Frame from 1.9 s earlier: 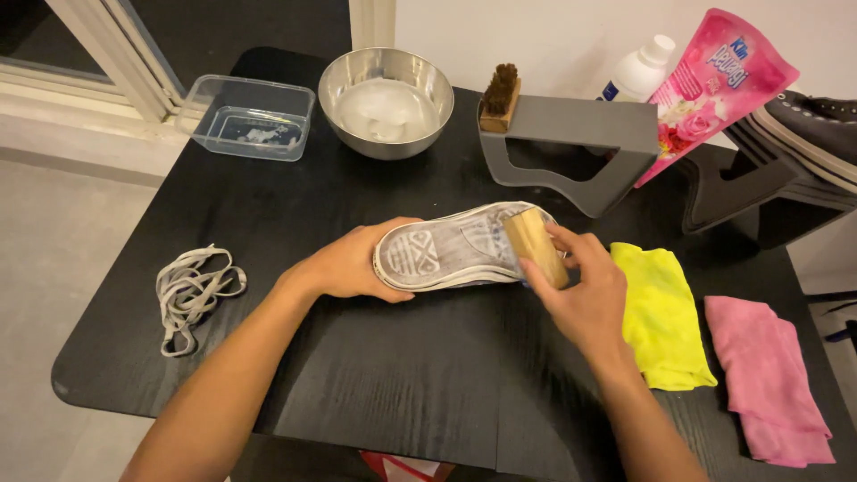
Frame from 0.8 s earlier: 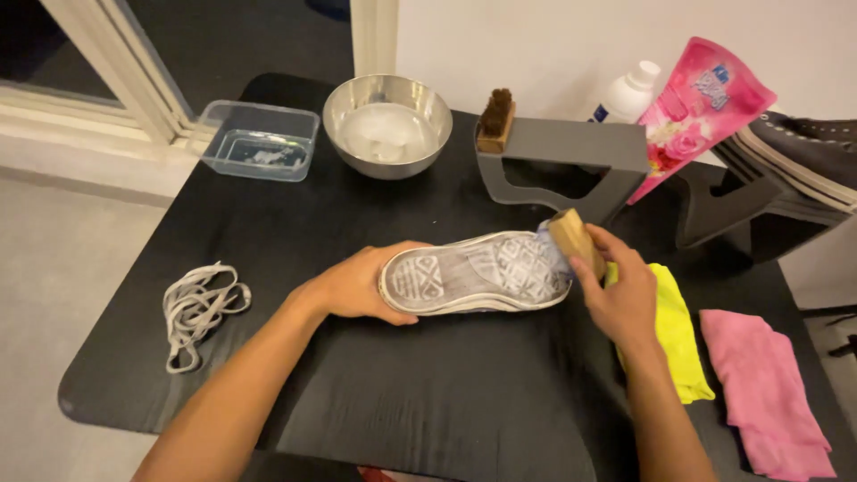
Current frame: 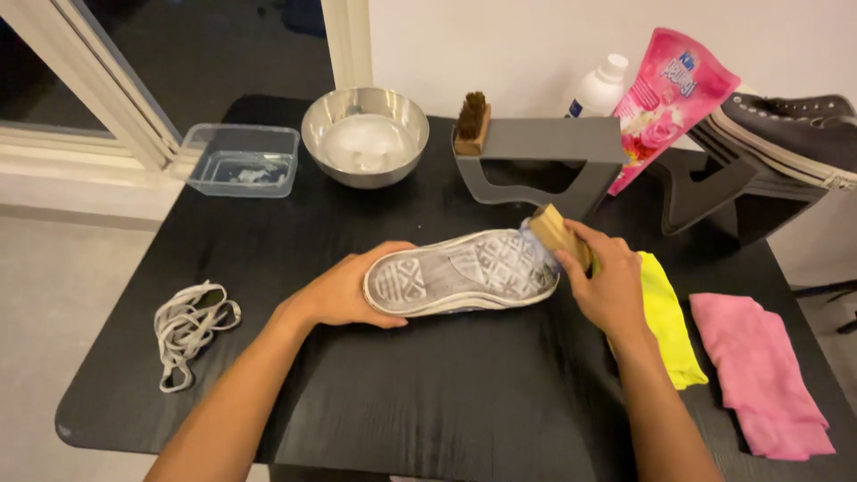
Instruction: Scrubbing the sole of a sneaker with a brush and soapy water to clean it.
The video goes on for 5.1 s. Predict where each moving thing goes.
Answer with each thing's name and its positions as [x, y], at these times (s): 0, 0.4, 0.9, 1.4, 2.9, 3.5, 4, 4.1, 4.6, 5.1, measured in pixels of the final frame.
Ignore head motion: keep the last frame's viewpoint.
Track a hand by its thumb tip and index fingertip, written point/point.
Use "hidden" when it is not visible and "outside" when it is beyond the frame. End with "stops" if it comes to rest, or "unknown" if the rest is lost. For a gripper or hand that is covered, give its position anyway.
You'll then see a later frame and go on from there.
dark canvas sneaker with gray sole: [462, 274] [465, 279] [461, 276] [458, 263] [468, 269] [478, 275] [463, 264] [460, 261] [461, 257] [468, 266]
light wooden scrub brush with blue bristles: [557, 238] [552, 241] [517, 253] [552, 249] [534, 244] [530, 243] [532, 246] [524, 256] [513, 272] [552, 247]
left hand: [402, 332]/[417, 248] [406, 331]/[422, 249] [403, 325]/[417, 246] [406, 313]/[406, 247] [422, 323]/[423, 255] [435, 332]/[429, 265] [429, 315]/[417, 258] [429, 312]/[417, 255] [429, 307]/[419, 253] [430, 321]/[422, 262]
right hand: [555, 260]/[561, 227] [551, 260]/[556, 228] [523, 277]/[519, 239] [560, 272]/[554, 238] [533, 265]/[542, 238] [529, 264]/[539, 239] [532, 271]/[554, 226] [528, 276]/[534, 239] [526, 288]/[517, 261] [561, 270]/[560, 229]

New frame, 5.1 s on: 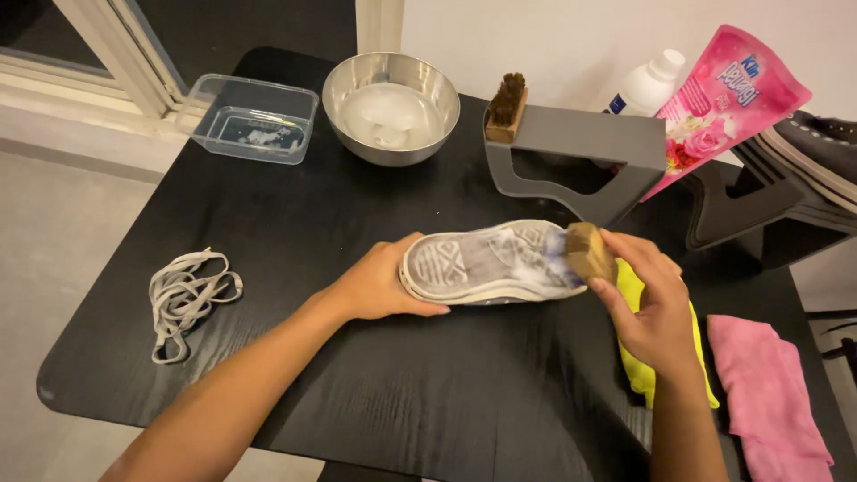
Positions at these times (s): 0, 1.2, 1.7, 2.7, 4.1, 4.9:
light wooden scrub brush with blue bristles: [587, 254] [548, 236] [522, 249] [550, 240] [542, 245] [557, 235]
right hand: [591, 279]/[599, 237] [547, 265]/[547, 219] [529, 277]/[520, 233] [551, 264]/[542, 229] [550, 270]/[543, 233] [563, 256]/[555, 218]

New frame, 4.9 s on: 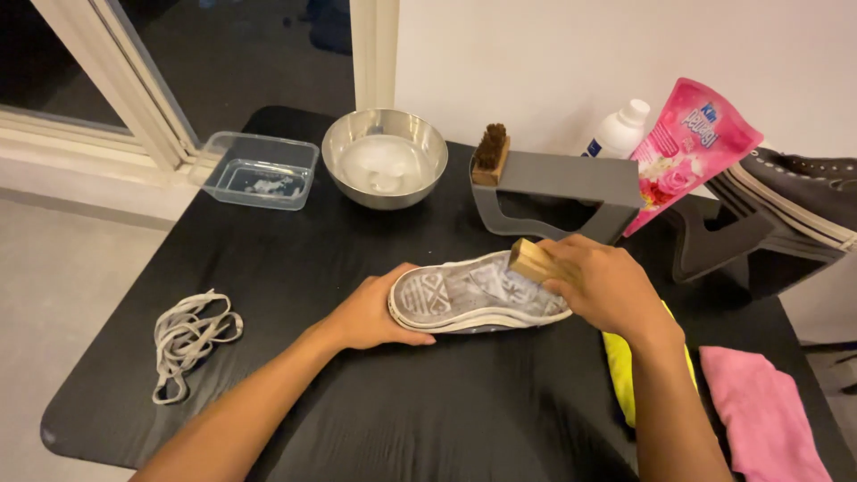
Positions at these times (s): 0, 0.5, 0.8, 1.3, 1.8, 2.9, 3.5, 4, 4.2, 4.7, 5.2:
light wooden scrub brush with blue bristles: [542, 265] [536, 257] [534, 267] [547, 256] [545, 258] [452, 288] [505, 276] [508, 278] [512, 275] [481, 292] [507, 255]
right hand: [549, 286]/[540, 249] [541, 280]/[531, 246] [539, 290]/[528, 250] [548, 283]/[540, 243] [546, 283]/[540, 244] [459, 312]/[446, 279] [510, 301]/[504, 266] [508, 315]/[508, 222] [510, 311]/[510, 221] [485, 308]/[487, 284] [514, 281]/[506, 252]

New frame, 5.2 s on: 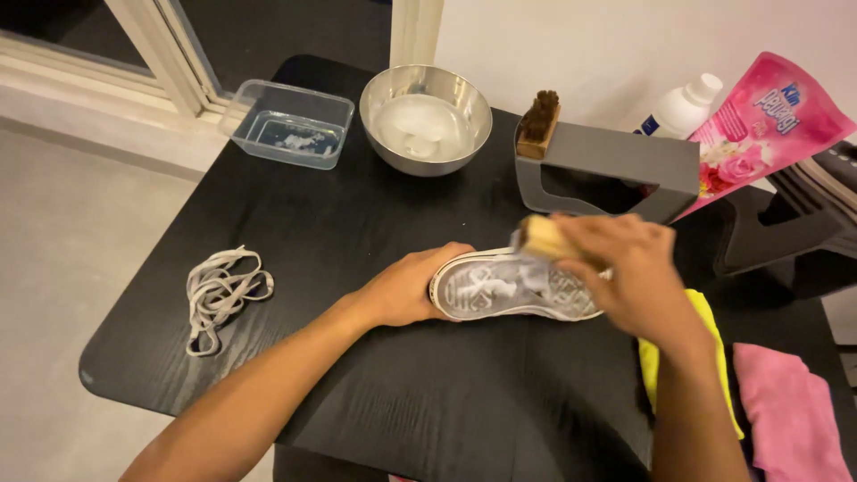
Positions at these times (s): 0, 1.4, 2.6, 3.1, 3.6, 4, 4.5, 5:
light wooden scrub brush with blue bristles: [553, 241] [487, 280] [484, 288] [530, 257] [564, 259] [573, 255] [558, 260] [593, 247]
left hand: [461, 321]/[478, 258] [465, 338]/[473, 258] [474, 333]/[480, 254] stops
right hand: [557, 269]/[552, 237] [496, 304]/[486, 265] [496, 308]/[487, 276] [534, 286]/[532, 264] [565, 286]/[560, 251] [577, 279]/[573, 242] [561, 282]/[557, 245] [598, 274]/[597, 237]

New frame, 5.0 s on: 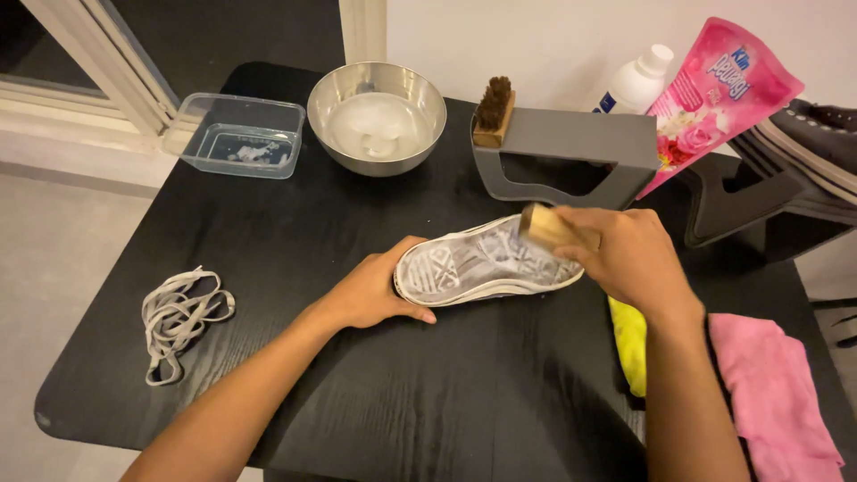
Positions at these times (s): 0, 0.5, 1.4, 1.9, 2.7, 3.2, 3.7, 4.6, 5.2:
light wooden scrub brush with blue bristles: [556, 230] [531, 241] [555, 223] [522, 238] [458, 258] [433, 269] [475, 260] [428, 281] [500, 235]
right hand: [563, 258]/[559, 220] [541, 264]/[535, 228] [561, 251]/[558, 212] [530, 258]/[529, 224] [461, 285]/[455, 253] [449, 291]/[442, 263] [478, 290]/[470, 264] [447, 301]/[444, 282] [498, 264]/[493, 225]

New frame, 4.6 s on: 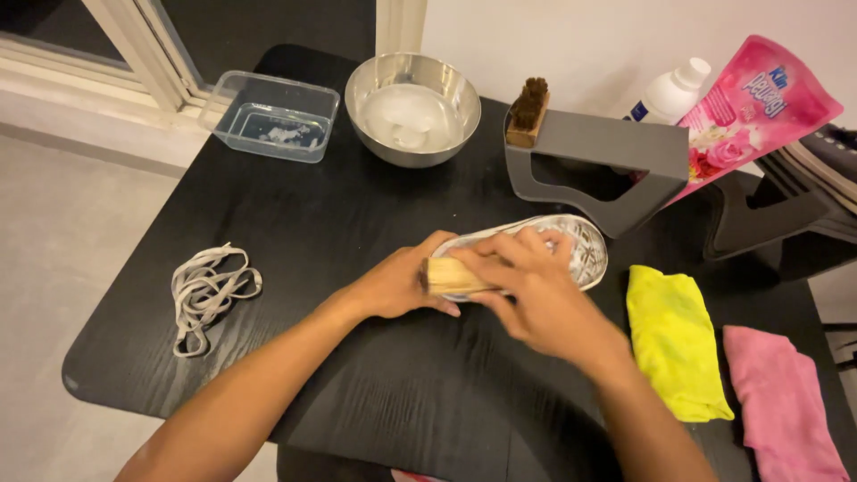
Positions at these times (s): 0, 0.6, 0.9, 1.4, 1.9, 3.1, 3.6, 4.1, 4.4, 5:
dark canvas sneaker with gray sole: [516, 258] [515, 259] [514, 259] [517, 259] [511, 256] [500, 248] [490, 249] [491, 256] [495, 258] [490, 247]
light wooden scrub brush with blue bristles: [459, 276] [533, 236] [527, 243] [465, 267] [595, 253] [607, 258] [629, 260] [583, 267] [578, 265] [632, 275]
left hand: [461, 321]/[464, 247] [461, 315]/[461, 244] [461, 317]/[461, 245] [462, 317]/[462, 248] [460, 310]/[460, 244] [446, 299]/[452, 237] [432, 292]/[445, 231] [433, 314]/[450, 241] [434, 314]/[453, 243] [434, 283]/[442, 223]
right hand: [476, 297]/[474, 278] [528, 264]/[526, 226] [528, 271]/[519, 232] [478, 287]/[471, 253] [584, 280]/[618, 245] [597, 288]/[625, 259] [634, 282]/[640, 250] [586, 292]/[590, 251] [580, 289]/[583, 251] [631, 294]/[637, 260]

